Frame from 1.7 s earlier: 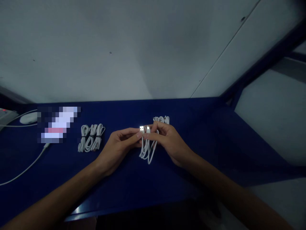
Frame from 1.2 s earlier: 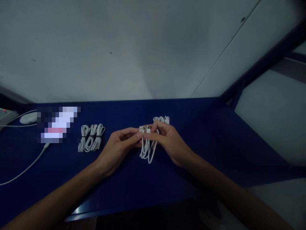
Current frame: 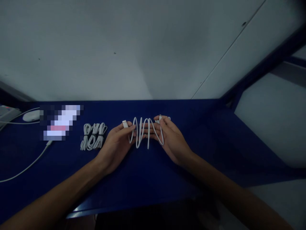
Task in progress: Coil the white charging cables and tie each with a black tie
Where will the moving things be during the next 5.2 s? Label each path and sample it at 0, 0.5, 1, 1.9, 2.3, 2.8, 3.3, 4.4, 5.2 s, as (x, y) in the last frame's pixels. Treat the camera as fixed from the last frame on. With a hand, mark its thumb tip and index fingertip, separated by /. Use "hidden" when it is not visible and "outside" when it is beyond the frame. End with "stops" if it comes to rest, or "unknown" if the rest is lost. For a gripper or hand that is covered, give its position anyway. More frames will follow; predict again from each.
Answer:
white charging cable: (145, 132) (145, 133) (143, 131) (142, 127) (142, 127) (144, 128) (145, 127) stops
left hand: (137, 125)/(135, 127) (138, 124)/(144, 127) (132, 119)/(136, 126) (126, 116)/(134, 119) (126, 118)/(129, 118) (128, 117)/(136, 113) (125, 114)/(134, 107) (132, 122)/(140, 115) (128, 118)/(138, 114)
right hand: (158, 117)/(154, 120) (153, 119)/(148, 125) (152, 121)/(148, 121) (157, 119)/(151, 121) (158, 118)/(151, 121) (159, 118)/(151, 120) (160, 117)/(152, 119) (163, 117)/(151, 118) (164, 115)/(153, 116)

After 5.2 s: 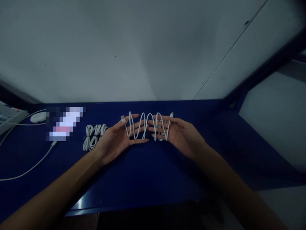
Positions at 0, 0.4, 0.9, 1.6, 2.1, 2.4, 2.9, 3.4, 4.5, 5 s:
left hand: (129, 119)/(139, 115) (128, 118)/(138, 114) (129, 119)/(138, 115) (130, 119)/(140, 115) (129, 120)/(139, 116) (130, 120)/(140, 116) (139, 129)/(141, 119) (138, 130)/(142, 117) (146, 140)/(144, 123) (145, 139)/(144, 123)
right hand: (166, 116)/(155, 117) (165, 117)/(155, 118) (165, 117)/(155, 118) (162, 117)/(153, 119) (159, 119)/(152, 119) (159, 119)/(155, 119) (158, 120)/(154, 121) (158, 120)/(155, 120) (156, 121)/(153, 121) (156, 122)/(150, 122)

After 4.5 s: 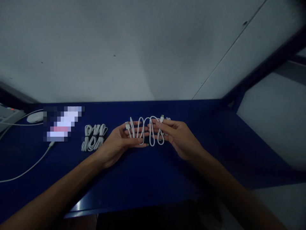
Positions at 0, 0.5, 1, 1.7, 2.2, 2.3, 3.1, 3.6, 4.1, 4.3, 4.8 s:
white charging cable: (145, 131) (145, 131) (146, 129) (146, 128) (146, 129) (146, 129) (146, 128) (145, 128) (144, 134) (143, 137) (139, 139)
left hand: (145, 141)/(143, 124) (144, 140)/(143, 123) (142, 137)/(143, 120) (138, 127)/(143, 119) (136, 123)/(143, 120) (136, 123)/(143, 120) (135, 123)/(140, 115) (132, 122)/(139, 115) (137, 122)/(147, 118) (136, 122)/(147, 118) (138, 125)/(150, 138)
right hand: (155, 122)/(151, 122) (155, 123)/(149, 123) (157, 120)/(151, 121) (158, 119)/(152, 120) (158, 119)/(152, 121) (158, 119)/(153, 121) (158, 119)/(152, 121) (158, 119)/(153, 121) (150, 125)/(146, 129) (147, 130)/(147, 131) (147, 133)/(145, 128)

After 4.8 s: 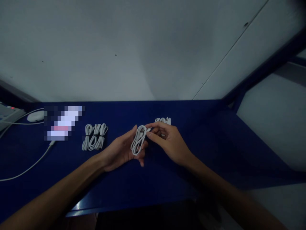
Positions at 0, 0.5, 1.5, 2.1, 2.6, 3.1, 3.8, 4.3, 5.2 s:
white charging cable: (139, 139) (142, 145) (147, 149) (148, 149) (151, 147) (151, 148) (151, 148) (125, 122) (129, 127)
left hand: (138, 125)/(149, 138) (145, 133)/(137, 155) (150, 139)/(139, 158) (152, 144)/(144, 159) (152, 144)/(145, 160) (153, 145)/(148, 160) (152, 146)/(145, 162) (130, 119)/(127, 131) (134, 123)/(130, 135)
right hand: (147, 133)/(145, 129) (144, 137)/(146, 141) (146, 140)/(150, 148) (147, 138)/(154, 148) (151, 135)/(157, 147) (150, 138)/(156, 147) (149, 135)/(157, 144) (150, 126)/(150, 125) (144, 125)/(142, 127)

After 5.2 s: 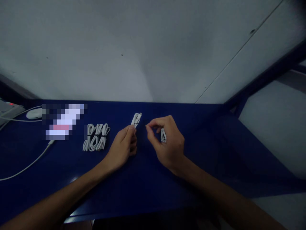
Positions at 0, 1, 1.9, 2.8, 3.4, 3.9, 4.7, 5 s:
white charging cable: (134, 127) (140, 129) (144, 130) (148, 134) (144, 132) (142, 136) (142, 137) (142, 132)
black twist tie: (146, 127) (139, 132) (141, 133) (143, 130) (145, 128) (144, 133) (145, 133) (144, 130)
left hand: (139, 124)/(135, 136) (142, 126)/(135, 143) (141, 128)/(140, 145) (146, 138)/(152, 133) (143, 130)/(148, 123) (146, 127)/(146, 119) (146, 127)/(147, 121) (145, 127)/(143, 117)
right hand: (150, 126)/(149, 128) (142, 132)/(147, 120) (143, 134)/(143, 136) (149, 138)/(149, 140) (149, 130)/(148, 133) (150, 132)/(146, 136) (150, 132)/(146, 136) (150, 129)/(147, 130)

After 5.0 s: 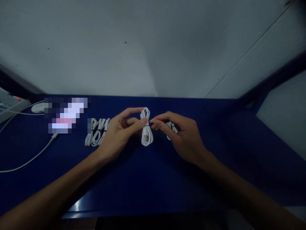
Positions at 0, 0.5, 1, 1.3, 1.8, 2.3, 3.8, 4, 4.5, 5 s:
white charging cable: (146, 127) (145, 123) (147, 122) (149, 122) (152, 124) (153, 129) (148, 122) (147, 123) (145, 123) (148, 123)
black twist tie: (148, 124) (149, 124) (150, 123) (151, 124) (152, 126) (153, 129) (150, 122) (149, 123) (146, 124) (148, 121)
left hand: (148, 121)/(147, 110) (149, 120)/(147, 104) (149, 120)/(150, 123) (151, 123)/(159, 123) (152, 126)/(159, 131) (151, 128)/(140, 102) (150, 122)/(153, 120) (149, 122)/(156, 125) (149, 124)/(149, 129) (149, 120)/(156, 125)
right hand: (155, 123)/(151, 125) (153, 124)/(154, 126) (156, 122)/(155, 125) (155, 124)/(154, 127) (152, 131)/(160, 121) (153, 135)/(149, 125) (151, 123)/(142, 136) (149, 124)/(139, 141) (145, 130)/(142, 134) (148, 131)/(140, 133)

